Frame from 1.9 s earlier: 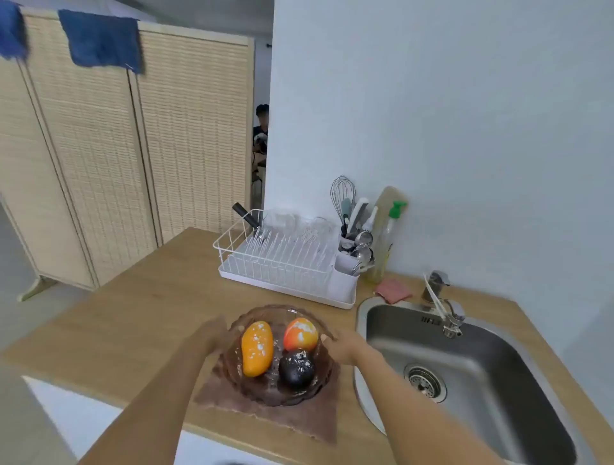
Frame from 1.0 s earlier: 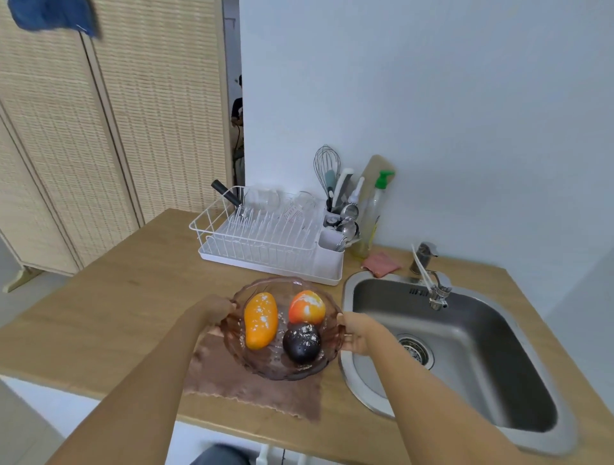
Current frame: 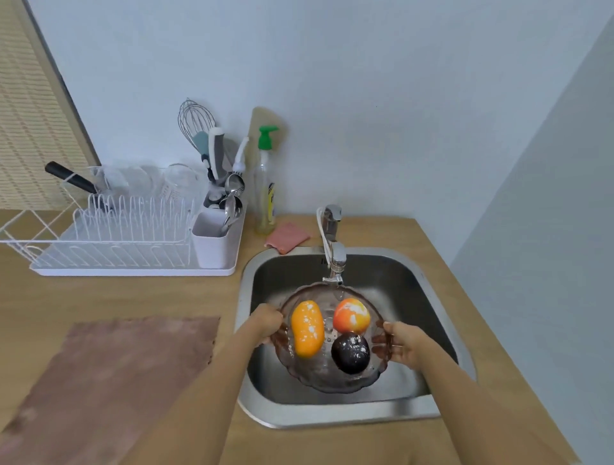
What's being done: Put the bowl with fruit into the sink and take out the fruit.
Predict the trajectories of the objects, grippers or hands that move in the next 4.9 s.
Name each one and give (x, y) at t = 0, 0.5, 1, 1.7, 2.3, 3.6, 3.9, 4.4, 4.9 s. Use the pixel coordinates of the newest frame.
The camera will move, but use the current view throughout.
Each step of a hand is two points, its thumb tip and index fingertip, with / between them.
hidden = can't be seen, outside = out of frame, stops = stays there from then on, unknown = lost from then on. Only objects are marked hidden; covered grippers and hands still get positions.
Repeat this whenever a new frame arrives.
brown glass bowl: (331, 337) (325, 349) (323, 351) (323, 350) (319, 352) (321, 352) stops
yellow-orange mango: (307, 328) (304, 341) stops
red-yellow apple: (351, 316) (343, 326) (339, 328) (337, 327) (337, 327) (337, 327) (340, 326) (342, 326) (352, 315)
dark purple plum: (350, 353) (343, 362) (341, 365) (342, 360) (362, 328) (357, 298) stops
left hand: (278, 317)/(287, 322) (280, 327)/(284, 334) (276, 334)/(282, 339) (279, 340)/(277, 344) (271, 342)/(267, 342) (277, 340)/(276, 343) (284, 343)/(285, 347) (285, 343)/(288, 345) (284, 342)/(288, 343)
right hand: (384, 330)/(377, 333) (371, 338)/(365, 339) (368, 338)/(361, 338) (334, 378)/(348, 346) (354, 338)/(373, 317) (355, 302)/(375, 289) (340, 329)/(363, 321) (328, 339)/(360, 325) (340, 328)/(365, 313)

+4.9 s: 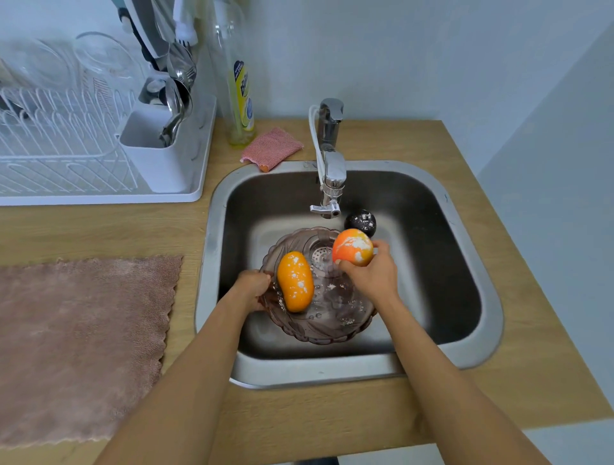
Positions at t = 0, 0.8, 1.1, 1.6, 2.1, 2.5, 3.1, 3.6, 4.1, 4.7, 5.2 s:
yellow-orange mango: (295, 281) (295, 281) (295, 281) (295, 281) (295, 281) (295, 276) (331, 253) (401, 268) stops
red-yellow apple: (352, 248) (392, 235) (393, 230) stops
right hand: (337, 263)/(368, 244) (379, 247)/(411, 234) (379, 240)/(412, 227) (383, 244)/(415, 235) (306, 271)/(333, 256) (285, 300)/(318, 272) (322, 274)/(346, 256) (388, 284)/(416, 274) (386, 286)/(416, 277) (394, 285)/(424, 274) (400, 262)/(419, 252)

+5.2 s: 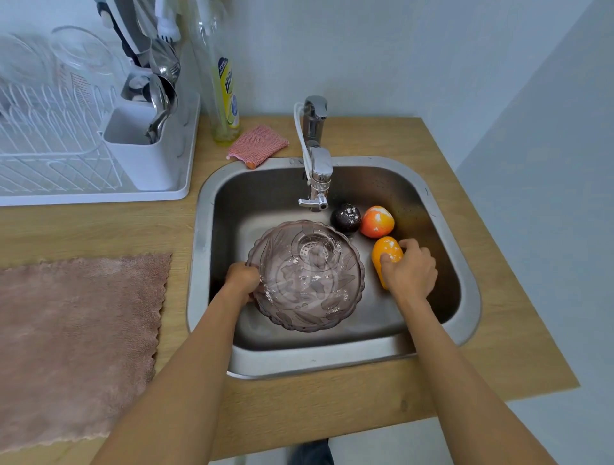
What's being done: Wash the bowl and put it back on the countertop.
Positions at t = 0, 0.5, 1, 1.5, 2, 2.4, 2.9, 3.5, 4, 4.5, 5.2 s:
brown glass bowl: (306, 276) (307, 277) (308, 277) (308, 278) (307, 277) (304, 277) (321, 261) (325, 256) (313, 274) (311, 278) (316, 275)
left hand: (255, 273)/(259, 269) (256, 271)/(262, 272) (255, 270)/(264, 269) (256, 271)/(261, 270) (257, 270)/(262, 272) (253, 270)/(261, 270) (265, 255)/(258, 239) (290, 277)/(289, 260) (306, 271)/(299, 244) (315, 264)/(312, 236) (302, 253)/(296, 225)
right hand: (385, 253)/(403, 244) (335, 107)/(328, 127) (314, 112)/(312, 111) (315, 93)/(317, 93) (341, 109)/(330, 125) (345, 253)/(342, 263) (365, 266)/(361, 257) (370, 254)/(367, 244) (362, 265)/(353, 269) (361, 266)/(350, 262) (364, 264)/(354, 266)

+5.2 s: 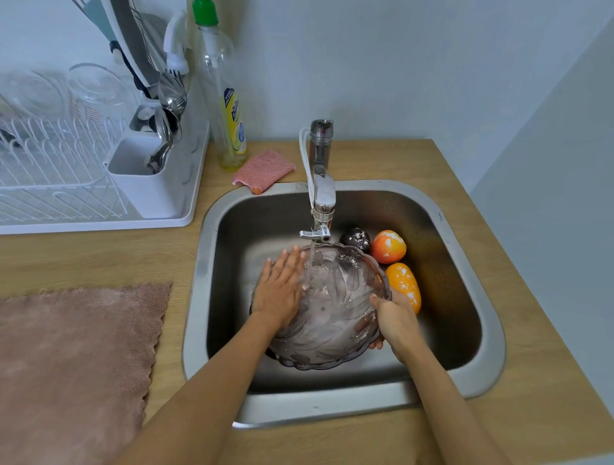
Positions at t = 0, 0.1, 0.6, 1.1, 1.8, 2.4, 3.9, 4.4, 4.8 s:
brown glass bowl: (322, 306) (323, 304) (328, 272) (343, 274) (310, 279) (278, 299) (270, 272) (271, 273) (288, 290)
left hand: (307, 281)/(301, 251) (301, 283)/(296, 253) (337, 328)/(343, 307) (305, 300)/(298, 271) (278, 305)/(269, 287) (241, 314)/(233, 287) (239, 292)/(214, 256) (238, 293)/(214, 255) (251, 300)/(241, 273)
right hand: (373, 295)/(362, 297) (374, 292)/(364, 291) (372, 275)/(377, 248) (384, 287)/(399, 255) (360, 293)/(356, 274) (285, 279)/(279, 249) (294, 316)/(283, 303) (304, 314)/(292, 301) (317, 298)/(312, 271)

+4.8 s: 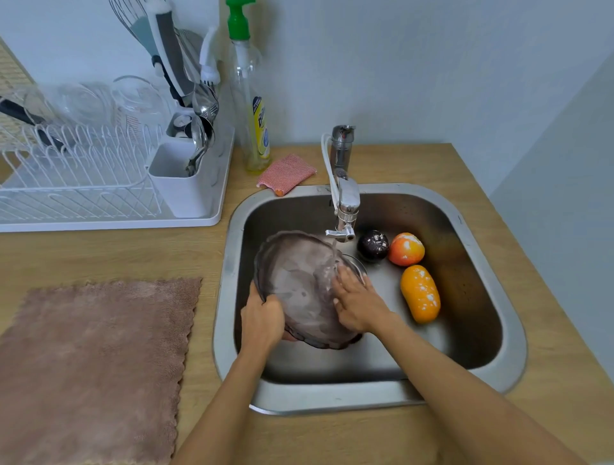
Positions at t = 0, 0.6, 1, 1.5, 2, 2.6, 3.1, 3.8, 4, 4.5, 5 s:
brown glass bowl: (309, 289) (320, 296) (313, 294) (305, 281) (335, 289) (376, 297) (401, 291) (399, 293) (401, 293) (460, 319) (341, 414)
left hand: (275, 296)/(265, 271) (275, 307)/(281, 292) (274, 305)/(270, 285) (272, 300)/(262, 275) (299, 320)/(297, 309) (332, 322)/(329, 326) (372, 340)/(372, 333) (373, 349)/(377, 345) (374, 349)/(379, 346) (357, 293)/(367, 307) (229, 329)/(265, 337)
right hand: (336, 298)/(331, 272) (288, 299)/(275, 277) (321, 284)/(317, 262) (355, 300)/(341, 292) (382, 306)/(378, 284) (420, 275)/(427, 245) (423, 250)/(435, 225) (409, 244)/(426, 224) (412, 245)/(428, 225) (560, 316)/(534, 297) (457, 394)/(431, 357)

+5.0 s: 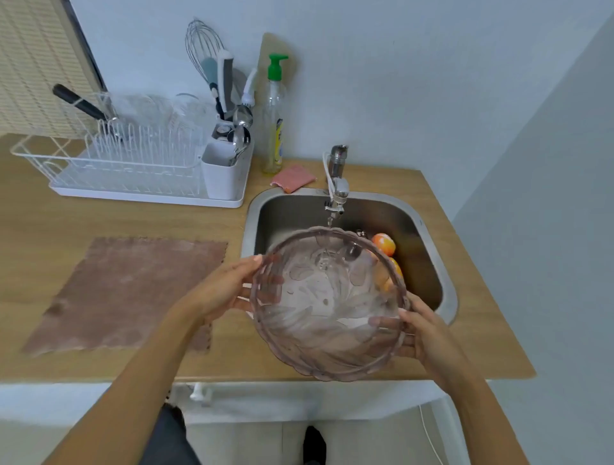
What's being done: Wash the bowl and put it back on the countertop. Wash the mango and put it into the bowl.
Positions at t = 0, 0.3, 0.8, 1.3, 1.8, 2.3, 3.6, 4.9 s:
brown glass bowl: (329, 303) (224, 295) (139, 282) (140, 278) (136, 280) stops
yellow-orange mango: (388, 274) (388, 274) (388, 274) (388, 274) (388, 274) (387, 271) (367, 270) (323, 271)
left hand: (260, 256)/(281, 266) (147, 263)/(172, 265) (58, 264)/(79, 268) (57, 265)/(81, 268) (92, 205)/(105, 224) (270, 258)/(259, 233) (268, 258)/(257, 229) (316, 234)/(320, 243)
right hand: (401, 308)/(387, 290) (293, 287)/(281, 275) (211, 267)/(200, 261) (207, 263)/(197, 260) (272, 258)/(269, 259) (361, 271)/(365, 275) (352, 280)/(377, 277) (333, 245)/(332, 246)

